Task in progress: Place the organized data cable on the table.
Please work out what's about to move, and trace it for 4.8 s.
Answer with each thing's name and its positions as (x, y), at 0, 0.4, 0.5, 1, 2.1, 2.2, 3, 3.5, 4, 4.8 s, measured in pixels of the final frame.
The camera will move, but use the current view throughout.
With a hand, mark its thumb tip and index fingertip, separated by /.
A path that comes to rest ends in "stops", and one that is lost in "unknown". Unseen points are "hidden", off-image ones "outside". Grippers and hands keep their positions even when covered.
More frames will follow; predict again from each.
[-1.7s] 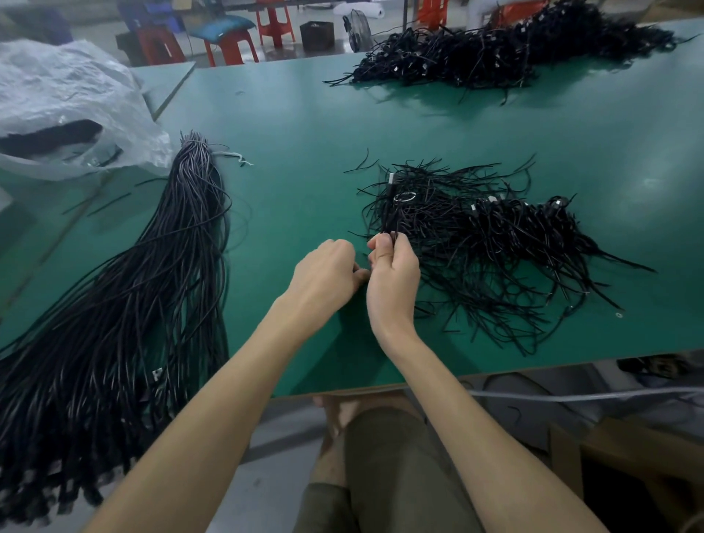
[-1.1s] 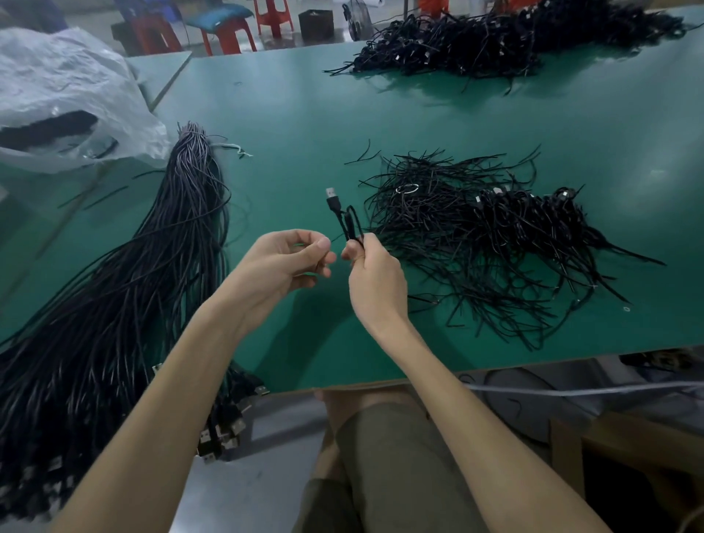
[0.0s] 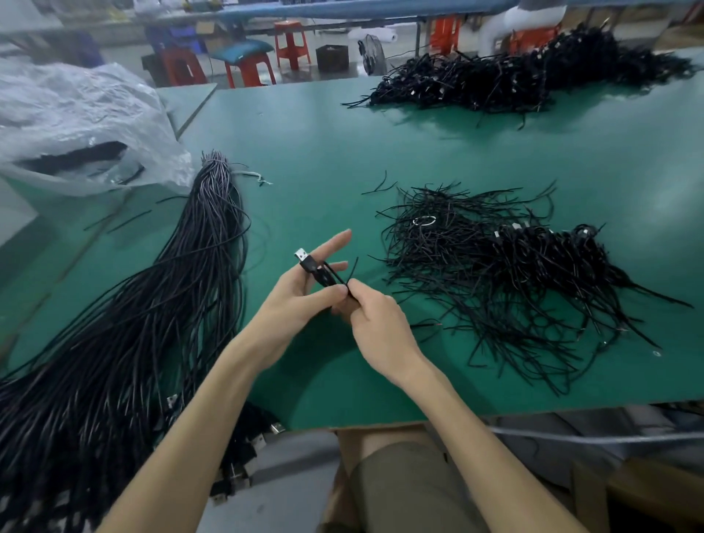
black USB data cable: (330, 278) (322, 286) (326, 281) (334, 279) (359, 296) (376, 318) (350, 287) (341, 273) (346, 285) (334, 289)
black twist tie: (353, 270) (336, 289) (340, 287) (337, 292) hidden hidden hidden hidden hidden hidden
left hand: (345, 291)/(348, 241) (333, 297)/(350, 285) (339, 293)/(351, 280) (334, 299)/(340, 286) (354, 305)/(355, 315) (367, 329)/(362, 341) (333, 280)/(334, 283) (337, 286)/(336, 299) (331, 293)/(330, 295) (321, 292)/(325, 311)
right hand: (359, 309)/(338, 313) (336, 304)/(316, 300) (341, 301)/(318, 293) (341, 293)/(339, 314) (383, 255)/(375, 317) (389, 254)/(383, 317) (374, 259)/(356, 293) (345, 285)/(348, 274) (364, 263)/(347, 278) (349, 283)/(348, 270)

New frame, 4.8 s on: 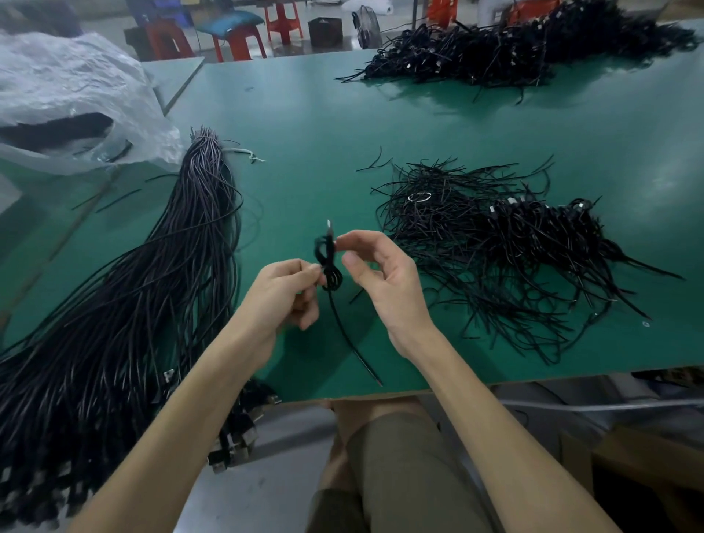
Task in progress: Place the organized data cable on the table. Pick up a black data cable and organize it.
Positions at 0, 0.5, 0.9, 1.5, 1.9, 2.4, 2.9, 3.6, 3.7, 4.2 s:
black USB data cable: (328, 264) (338, 263) (328, 273) (332, 270) (334, 266) (510, 210) hidden hidden hidden hidden
black USB data cable: hidden hidden hidden hidden hidden hidden (335, 249) (336, 272) (338, 270) (328, 231)
left hand: (315, 267)/(319, 285) (321, 257)/(307, 269) (300, 276)/(304, 282) (312, 279)/(333, 280) (318, 267)/(317, 277) (244, 285)/(221, 297) (368, 280)/(357, 297) (284, 299)/(288, 313) (282, 309)/(283, 322) (246, 228)/(258, 235)
right hand: (343, 257)/(342, 244) (370, 229)/(339, 264) (329, 260)/(327, 275) (338, 274)/(333, 270) (331, 263)/(338, 273) (491, 208)/(500, 208) (405, 263)/(390, 221) (377, 254)/(359, 261) (397, 249)/(378, 254) (383, 247)/(365, 259)

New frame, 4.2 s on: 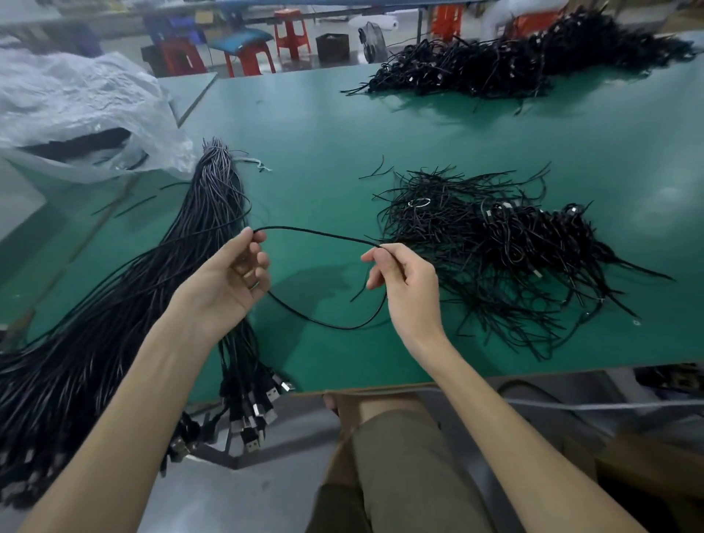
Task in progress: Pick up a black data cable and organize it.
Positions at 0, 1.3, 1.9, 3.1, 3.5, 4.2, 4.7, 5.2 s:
black USB data cable: (330, 234) (311, 288) (343, 263) (331, 279) (308, 255) (324, 310) (322, 283) (320, 260)
left hand: (253, 230)/(264, 238) (266, 212)/(239, 262) (335, 258)/(346, 258) (336, 290)/(323, 304) (290, 230)/(320, 231) (334, 323)/(310, 368) (337, 296)/(311, 314) (319, 259)/(330, 255)
right hand: (382, 248)/(365, 260) (348, 262)/(387, 295) (362, 255)/(374, 297) (347, 267)/(361, 306) (338, 273)/(357, 315) (315, 309)/(334, 336) (344, 270)/(356, 307) (347, 267)/(354, 306)

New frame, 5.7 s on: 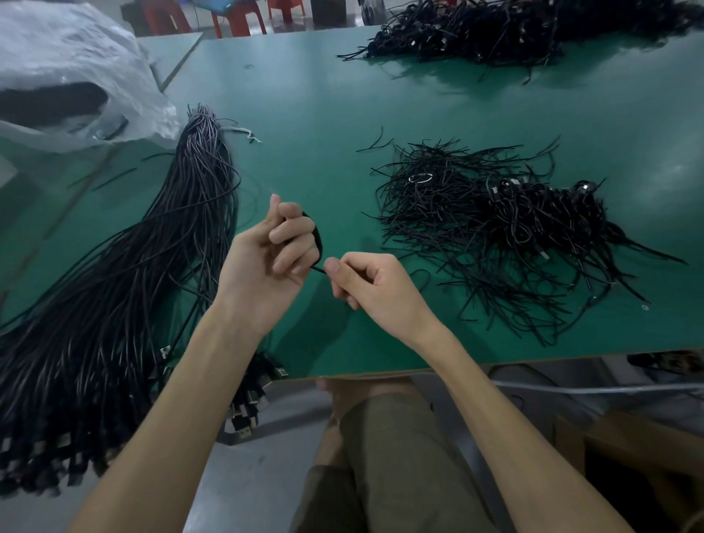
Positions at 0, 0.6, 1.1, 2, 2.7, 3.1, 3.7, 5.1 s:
black USB data cable: (315, 240) (333, 255) (345, 243) (319, 265) (342, 231) (299, 197) (300, 197) (310, 201)
left hand: (283, 201)/(289, 214) (340, 226)/(357, 253) (353, 258)/(363, 273) (327, 269)/(299, 269) (340, 213)/(332, 252) (289, 199)/(294, 226) (290, 202)/(298, 229) (302, 204)/(305, 230)
right hand: (328, 258)/(341, 297) (314, 285)/(324, 241) (318, 279)/(324, 256) (339, 277)/(331, 281) (348, 226)/(341, 223) (383, 221)/(386, 180) (391, 223)/(391, 220) (325, 199)/(335, 197)

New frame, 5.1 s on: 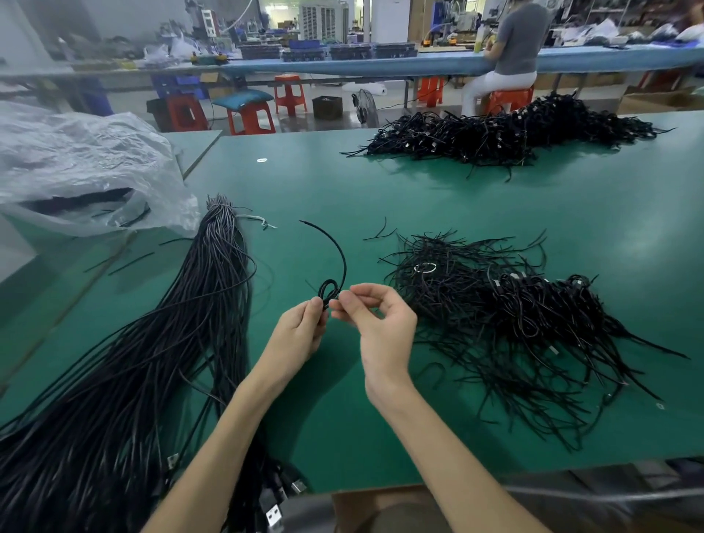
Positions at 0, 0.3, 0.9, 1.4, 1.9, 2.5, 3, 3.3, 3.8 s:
black USB data cable: (327, 295) (328, 297) (323, 299) (317, 304) (310, 304) (307, 304) (313, 312) (314, 311) (319, 313)
black twist tie: (316, 290) (317, 295) hidden hidden (318, 316) (313, 318) hidden hidden hidden
left hand: (318, 298)/(321, 323) (318, 297)/(321, 325) (320, 299)/(330, 320) (311, 305)/(311, 332) (302, 310)/(295, 332) (298, 311)/(306, 328) (297, 308)/(303, 337) (300, 309)/(305, 341) (304, 311)/(302, 342)
right hand: (343, 296)/(352, 294) (345, 305)/(352, 306) (314, 309)/(326, 287) (305, 319)/(313, 305) (313, 324)/(318, 315) (301, 328)/(311, 320) (303, 328)/(314, 321) (305, 327)/(316, 324) (314, 327)/(322, 333)

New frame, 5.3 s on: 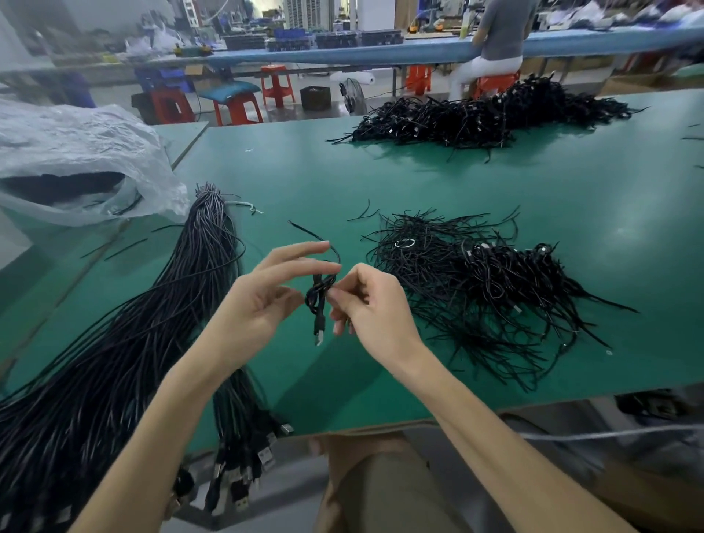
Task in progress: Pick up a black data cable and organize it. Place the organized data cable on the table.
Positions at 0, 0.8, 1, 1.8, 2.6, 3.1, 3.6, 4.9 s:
black USB data cable: (318, 297) (325, 306) (334, 301) (334, 314) (477, 264) (464, 268) stops
black USB data cable: hidden hidden hidden hidden hidden (256, 315) (259, 330) (300, 321)
left hand: (293, 299)/(331, 269) (313, 276)/(320, 283) (326, 305)/(342, 301) (341, 291)/(329, 336) (235, 337)/(191, 335) (260, 299)/(261, 320) (266, 298)/(269, 318) (277, 315)/(282, 320)
right hand: (336, 292)/(342, 300) (353, 310)/(353, 317) (361, 313)/(358, 314) (365, 307)/(359, 315) (497, 258)/(493, 265) (393, 294)/(392, 281) (254, 340)/(256, 361) (310, 338)/(297, 343)

